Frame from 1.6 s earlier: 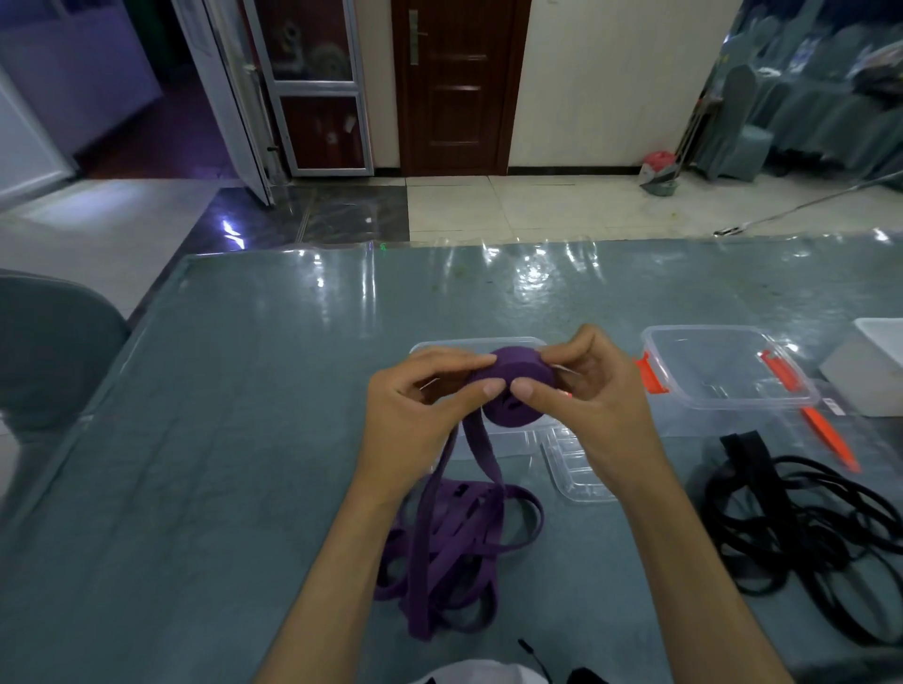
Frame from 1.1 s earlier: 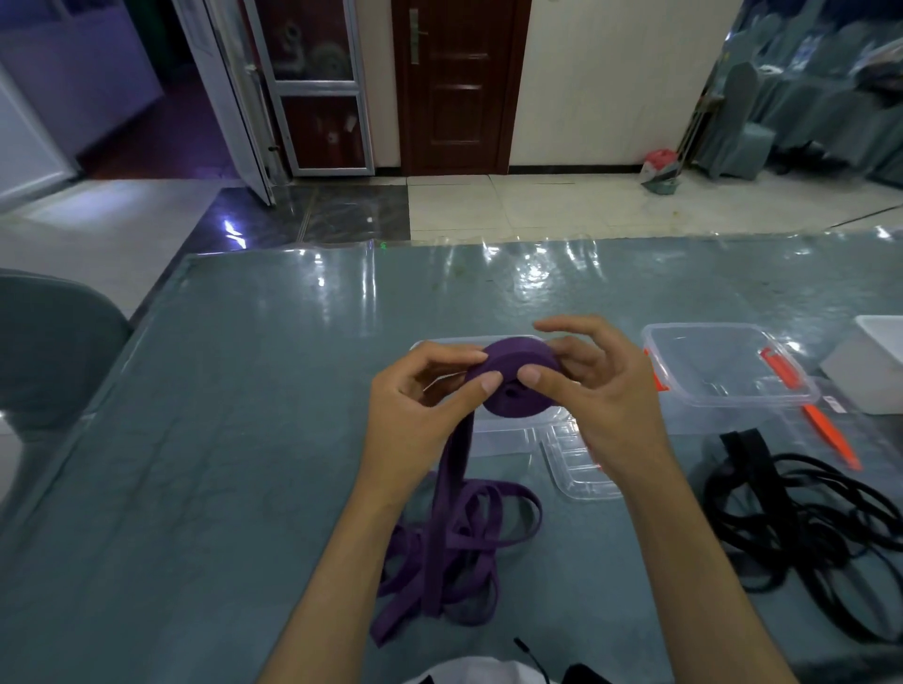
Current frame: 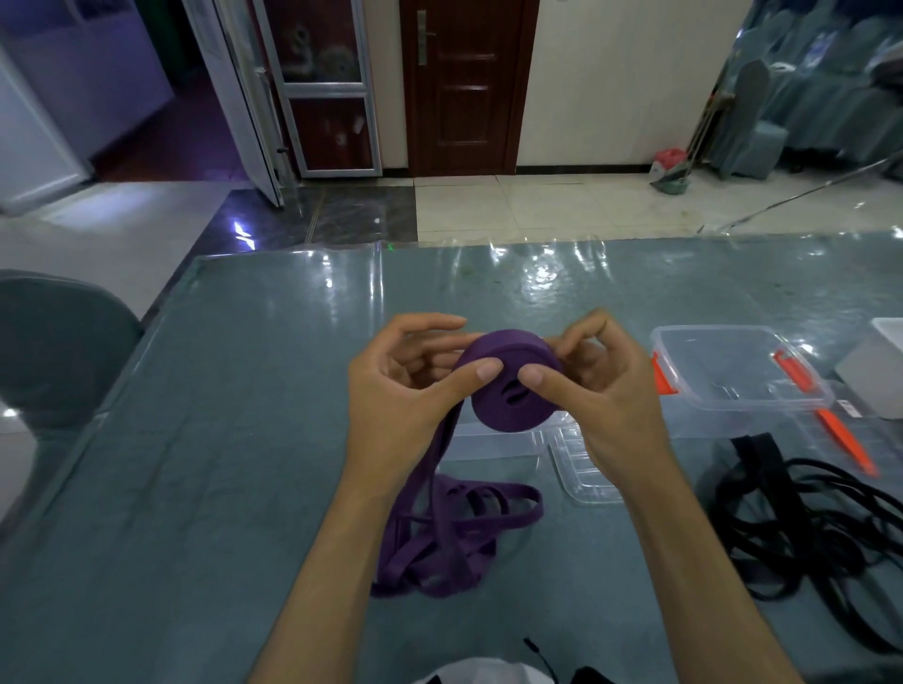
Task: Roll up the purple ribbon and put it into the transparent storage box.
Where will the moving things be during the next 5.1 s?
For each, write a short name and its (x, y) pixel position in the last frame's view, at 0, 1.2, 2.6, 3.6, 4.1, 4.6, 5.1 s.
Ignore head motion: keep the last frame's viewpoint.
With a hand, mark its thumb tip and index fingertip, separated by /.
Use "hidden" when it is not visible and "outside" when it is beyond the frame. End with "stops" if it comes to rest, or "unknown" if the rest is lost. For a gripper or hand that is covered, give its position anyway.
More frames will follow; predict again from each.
purple ribbon: (509, 382) (508, 383) (511, 386) (520, 389) (529, 391) (514, 396) (501, 412)
left hand: (494, 356)/(461, 315) (486, 373)/(478, 332) (506, 371)/(483, 322) (494, 367)/(487, 334) (492, 384)/(491, 346) (482, 392)/(481, 346) (482, 406)/(474, 355)
right hand: (524, 362)/(556, 341) (534, 359)/(543, 339) (529, 353)/(519, 332) (522, 376)/(560, 340) (522, 380)/(537, 320) (526, 380)/(552, 345) (511, 408)/(514, 347)

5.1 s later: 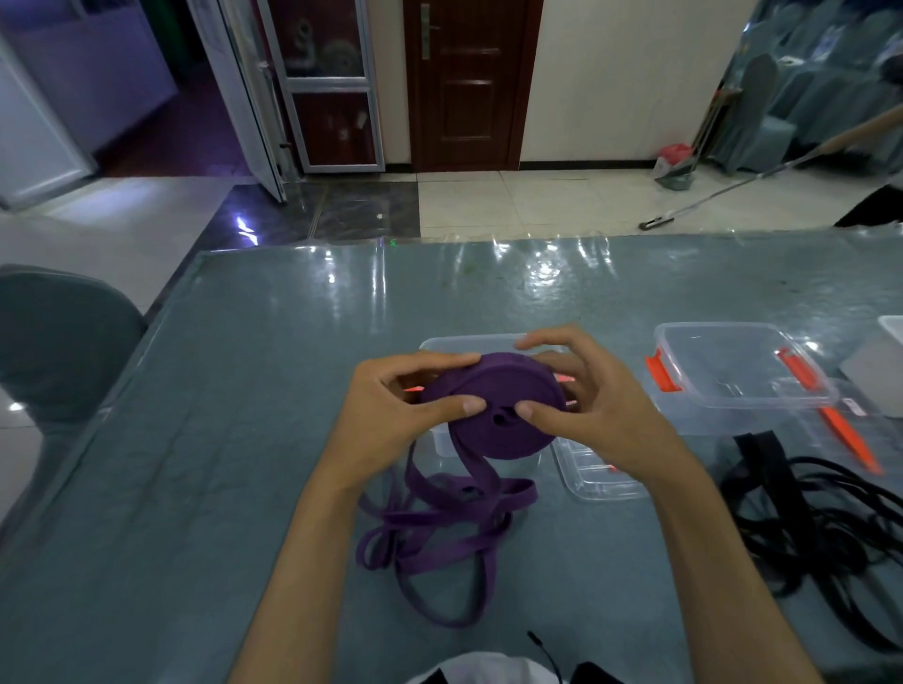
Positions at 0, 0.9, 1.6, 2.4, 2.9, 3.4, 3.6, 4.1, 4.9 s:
purple ribbon: (504, 408) (509, 413) (506, 417) (517, 418) (528, 427) (530, 389) (539, 383) (529, 375) (505, 377)
left hand: (485, 402)/(477, 351) (467, 394)/(465, 370) (470, 401)/(476, 370) (475, 417)/(464, 383) (485, 405)/(486, 382) (476, 391)/(473, 381) (486, 386)/(478, 362) (493, 396)/(478, 379) (482, 372)/(472, 355)
right hand: (514, 405)/(518, 343) (524, 370)/(519, 352) (510, 402)/(522, 369) (519, 403)/(544, 368) (527, 403)/(539, 367) (539, 375)/(566, 354) (552, 367)/(578, 354) (544, 370)/(573, 365) (526, 377)/(533, 370)

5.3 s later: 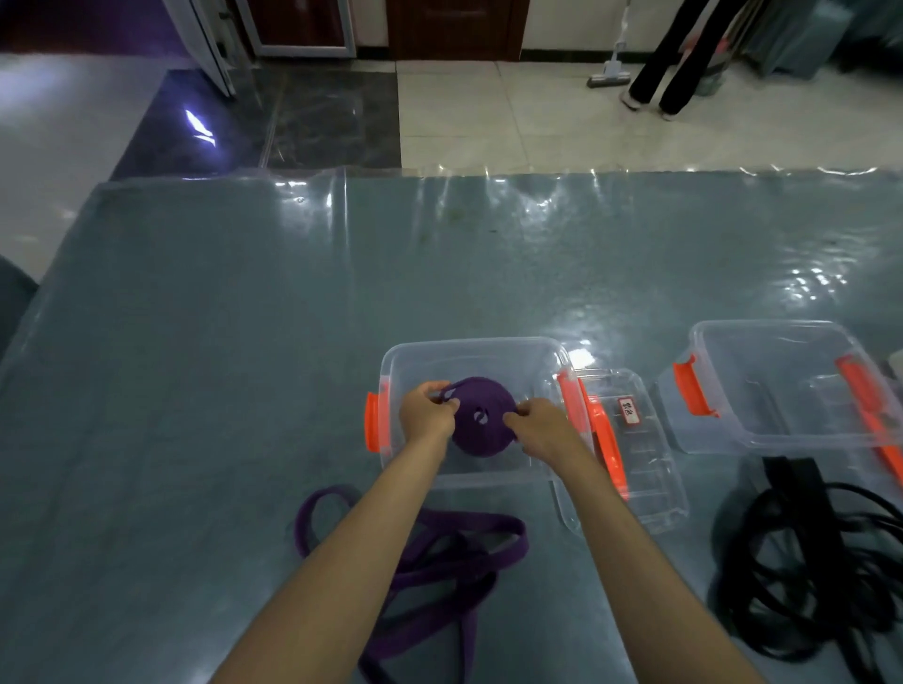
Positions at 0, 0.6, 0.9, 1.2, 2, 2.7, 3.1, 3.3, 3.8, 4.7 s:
purple ribbon: (435, 567) (435, 567) (435, 567) (435, 567) (421, 576) (423, 661) (441, 665) (446, 656) (479, 645) (453, 677)
left hand: (453, 402)/(448, 385) (442, 413)/(443, 409) (445, 409)/(449, 407) (412, 514)/(422, 503) (355, 610)/(371, 525) (465, 622)/(467, 590) (514, 655)/(501, 623) (503, 635)/(495, 586) (530, 625)/(524, 629) (526, 646)/(509, 595)
right hand: (508, 417)/(507, 431) (495, 417)/(494, 426) (502, 414)/(492, 396) (521, 525)/(508, 514) (484, 544)/(494, 515) (491, 596)/(487, 552) (524, 589)/(521, 581) (536, 587)/(560, 615) (549, 573)/(514, 588) (563, 626)/(565, 592)

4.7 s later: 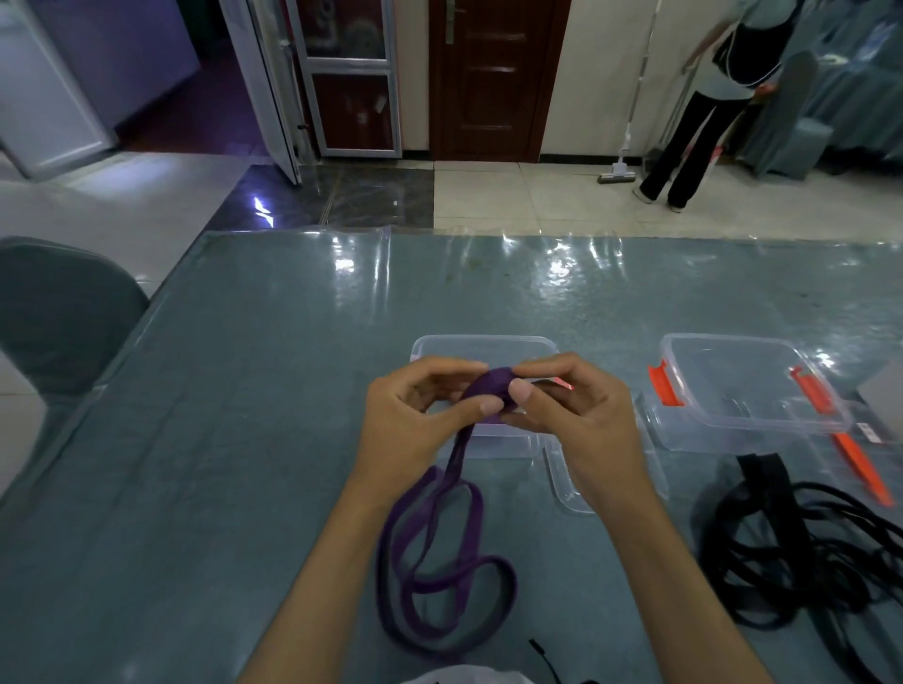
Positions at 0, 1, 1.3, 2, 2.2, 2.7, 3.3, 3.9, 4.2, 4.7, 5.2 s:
purple ribbon: (454, 494) (459, 479) (456, 476) (462, 477) (462, 477) (472, 473) (474, 466) (484, 471) (480, 481) (461, 498) (455, 496)
left hand: (495, 399)/(486, 365) (486, 379)/(483, 365) (476, 408)/(471, 399) (485, 412)/(480, 391) (486, 408)/(479, 390) (497, 384)/(492, 370) (502, 393)/(504, 354) (508, 380)/(500, 352) (497, 394)/(492, 378) (473, 416)/(467, 391) (485, 436)/(473, 399)
right hand: (514, 383)/(518, 374) (514, 382)/(519, 360) (519, 373)/(521, 358) (515, 384)/(523, 367) (515, 385)/(527, 368) (509, 385)/(500, 381) (518, 372)/(521, 354) (543, 384)/(548, 372) (534, 388)/(546, 361) (498, 419)/(512, 386) (509, 410)/(521, 383)

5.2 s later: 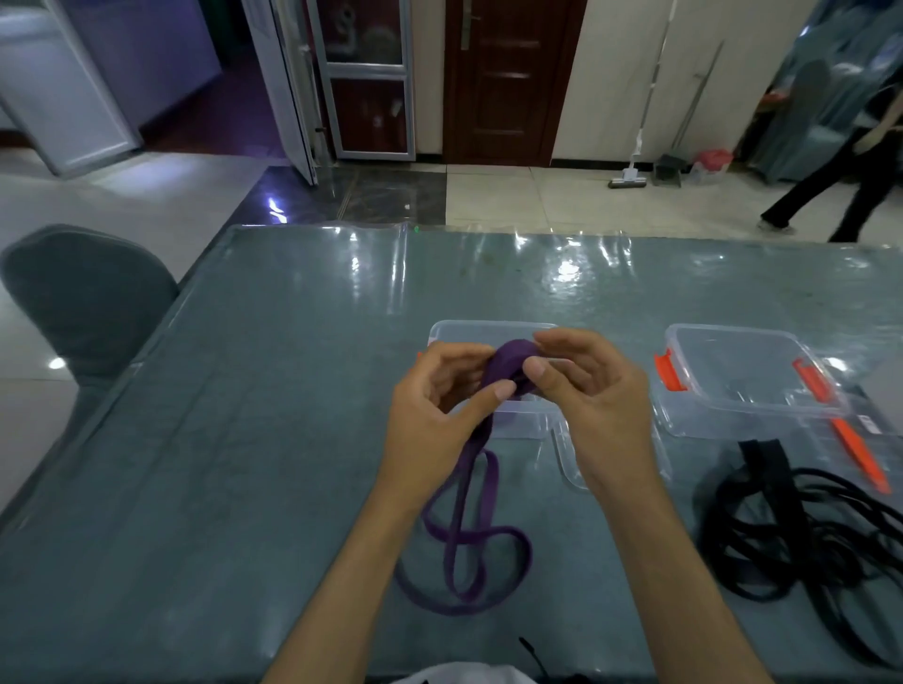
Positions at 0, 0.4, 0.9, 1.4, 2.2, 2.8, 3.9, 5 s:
purple ribbon: (476, 444) (476, 449) (482, 419) (497, 415) (485, 418) (501, 348) (513, 308) (486, 309)
left hand: (506, 383)/(497, 349) (506, 367)/(503, 335) (516, 355)/(514, 321) (503, 334)/(499, 312) (514, 333)/(504, 303) (498, 343)/(491, 302) (504, 312)/(501, 274) (467, 304)/(462, 264)
right hand: (527, 362)/(537, 338) (534, 354)/(551, 336) (543, 337)/(563, 342) (522, 340)/(543, 332) (530, 334)/(545, 322) (533, 336)/(536, 307) (536, 293)/(553, 275) (504, 300)/(524, 284)

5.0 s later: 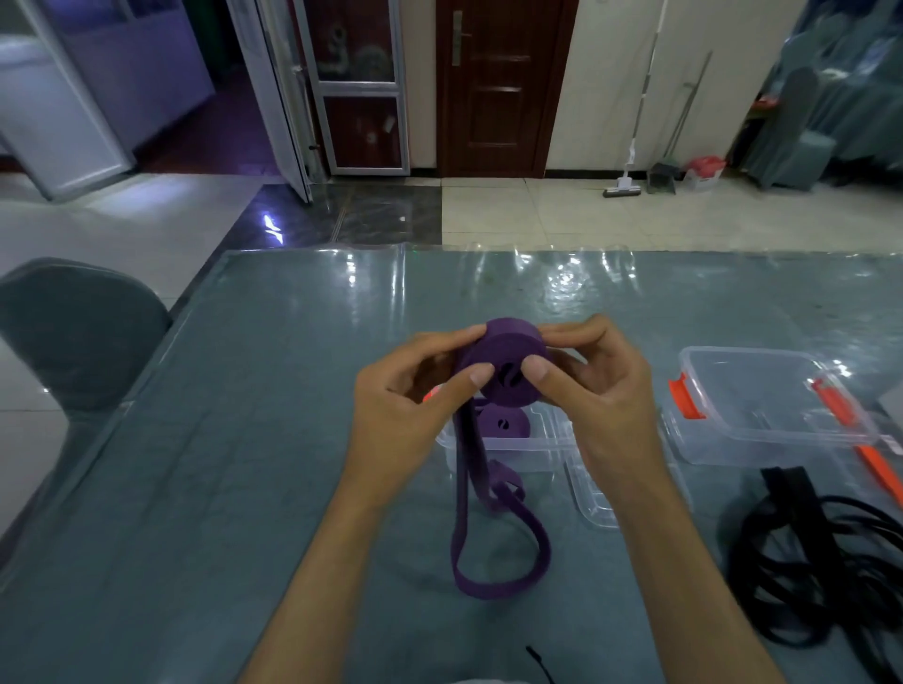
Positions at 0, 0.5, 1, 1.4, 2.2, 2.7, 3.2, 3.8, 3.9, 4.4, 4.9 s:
purple ribbon: (505, 369) (517, 373) (513, 364) (519, 369) (521, 379) (521, 375) (532, 362) (521, 376) (521, 374) (516, 394) (524, 376)
left hand: (483, 365)/(476, 321) (496, 366)/(486, 333) (488, 359)/(486, 318) (495, 355)/(490, 318) (502, 369)/(498, 330) (496, 365)/(494, 330) (497, 351)/(503, 316) (491, 363)/(491, 332) (491, 373)/(493, 330) (503, 376)/(487, 346) (495, 378)/(491, 332)
right hand: (525, 360)/(546, 340) (541, 358)/(567, 325) (542, 353)/(558, 325) (545, 347)/(563, 334) (543, 361)/(574, 340) (547, 353)/(569, 308) (565, 344)/(577, 319) (551, 348)/(570, 329) (556, 349)/(569, 333) (539, 366)/(570, 353) (544, 358)/(565, 323)

